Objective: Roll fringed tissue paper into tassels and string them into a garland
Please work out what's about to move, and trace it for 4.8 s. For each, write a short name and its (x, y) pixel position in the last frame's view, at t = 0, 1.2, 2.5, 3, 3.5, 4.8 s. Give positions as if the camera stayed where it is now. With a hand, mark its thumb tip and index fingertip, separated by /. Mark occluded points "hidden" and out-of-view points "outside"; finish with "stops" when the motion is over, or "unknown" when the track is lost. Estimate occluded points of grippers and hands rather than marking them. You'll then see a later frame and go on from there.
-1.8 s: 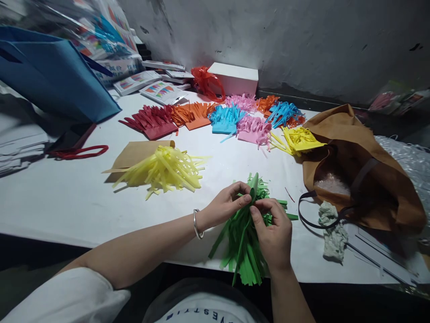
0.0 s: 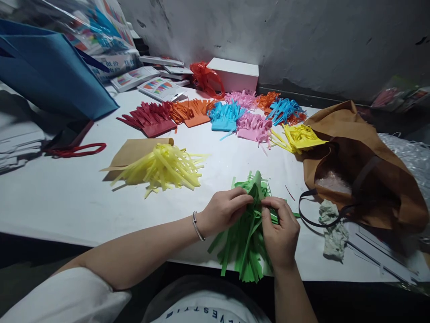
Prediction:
folded stack of green fringed tissue paper: (249, 224) (246, 226) (221, 183) (270, 83) (280, 138) (280, 138)
green fringed tissue sheet (tassel): hidden hidden (300, 199) (296, 217) (291, 239) (248, 253)
left hand: (244, 203)/(252, 204) (249, 204)/(250, 202) (192, 145)/(179, 143) (293, 48)/(275, 55) (289, 185)/(295, 170) (257, 218)/(284, 258)
right hand: (268, 207)/(262, 206) (270, 208)/(270, 204) (349, 206)/(339, 197) unknown

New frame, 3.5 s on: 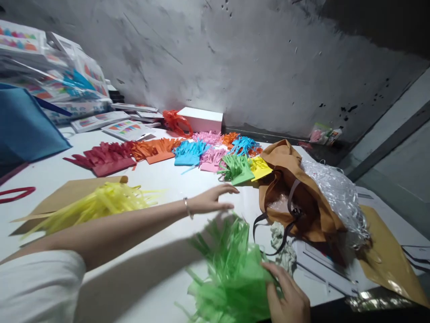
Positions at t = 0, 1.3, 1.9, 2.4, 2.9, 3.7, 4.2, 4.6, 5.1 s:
green fringed tissue sheet (tassel): (235, 274) (164, 295) (231, 246) (180, 260) (188, 260) (182, 261) (194, 253) (189, 251) (186, 257)
left hand: (234, 213)/(240, 198) (166, 248)/(199, 291) (158, 280)/(162, 276) (150, 301)/(164, 266) (173, 297)/(186, 277) (166, 283)/(173, 284) (181, 243)/(176, 249) (182, 240)/(179, 242) (174, 258)/(175, 262)
right hand: (271, 274)/(259, 262) (228, 267)/(211, 248) (270, 252)/(252, 228) (198, 281)/(189, 263) (244, 281)/(238, 259) (196, 281)/(190, 281) (212, 244)/(214, 247) (193, 264)/(187, 260) (195, 261)/(191, 262)

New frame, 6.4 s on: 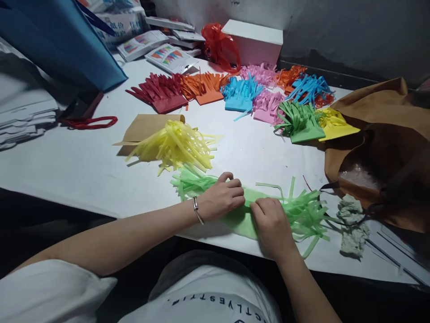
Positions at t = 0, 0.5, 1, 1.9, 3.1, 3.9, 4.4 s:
green fringed tissue sheet (tassel): (248, 205) (251, 205) (247, 205) (255, 205) (340, 258) (343, 240) (325, 229)
left hand: (244, 200)/(239, 204) (237, 198)/(233, 199) (241, 201)/(241, 204) (249, 200)/(242, 206) (385, 247)/(341, 234) (372, 218)/(355, 219) (357, 166)/(355, 164)
right hand: (256, 208)/(252, 213) (266, 205)/(268, 208) (249, 206)/(247, 207) (264, 207)/(259, 207) (369, 233)/(370, 234) (355, 220)/(353, 214) (348, 219)/(336, 221)

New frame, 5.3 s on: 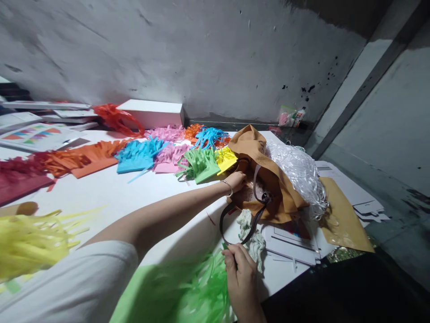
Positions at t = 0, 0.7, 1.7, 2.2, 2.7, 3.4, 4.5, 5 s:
green fringed tissue sheet (tassel): (212, 283) outside outside outside outside outside outside outside
green fringed tissue sheet (tassel): (155, 294) (155, 294) (155, 294) (155, 294) (155, 294) (155, 294) (155, 294) (137, 312)
right hand: (231, 251)/(223, 259) (168, 320)/outside outside outside outside outside outside outside

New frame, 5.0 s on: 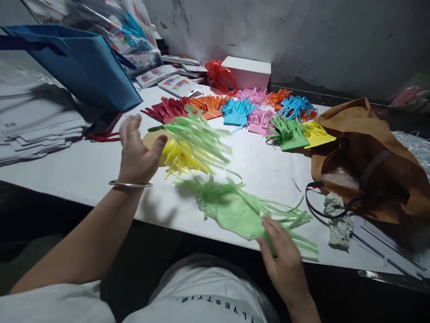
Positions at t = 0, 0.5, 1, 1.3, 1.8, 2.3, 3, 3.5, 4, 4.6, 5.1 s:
green fringed tissue sheet (tassel): (191, 136) (157, 146) stops
green fringed tissue sheet (tassel): (239, 214) (243, 218) (244, 217) (247, 211) (246, 208) (246, 213) (243, 209) (247, 213) (243, 213) (248, 214) (250, 215)
left hand: (174, 142)/(158, 123) (231, 226)/(243, 223) (231, 227)/(241, 226) (227, 208)/(229, 211) (230, 202)/(226, 205) (239, 215)/(238, 219) (240, 209)/(236, 204) (235, 209)/(233, 213) (236, 210)/(239, 214) (239, 209)/(236, 214) (242, 212)/(239, 218)
right hand: (263, 239)/(262, 220) (245, 239)/(242, 222) (259, 239)/(257, 221) (264, 223)/(258, 222) (257, 217)/(254, 211) (253, 225)/(249, 222) (249, 216)/(244, 217) (263, 217)/(262, 221) (249, 216)/(245, 219) (262, 217)/(260, 220) (254, 219)/(250, 219)

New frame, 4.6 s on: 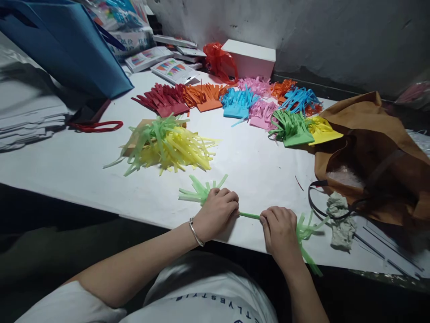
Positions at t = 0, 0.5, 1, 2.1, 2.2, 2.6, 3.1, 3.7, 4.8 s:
green fringed tissue sheet (tassel): (249, 215) (250, 215) (266, 233) (310, 224) (310, 223) (314, 234) (301, 250) (280, 261) (177, 149)
left hand: (239, 209)/(237, 213) (243, 212)/(240, 217) (274, 233)/(260, 232) (346, 166)/(342, 163) (345, 167)/(343, 162) (349, 177)/(342, 178) (314, 222)/(304, 218) (285, 235)/(284, 234) (155, 100)/(164, 100)
right hand: (263, 217)/(261, 221) (256, 219)/(251, 220) (277, 232)/(272, 234) (329, 216)/(316, 215) (328, 217)/(315, 215) (337, 222)/(324, 217) (312, 232)/(303, 238) (288, 239)/(278, 242) (253, 200)/(255, 186)

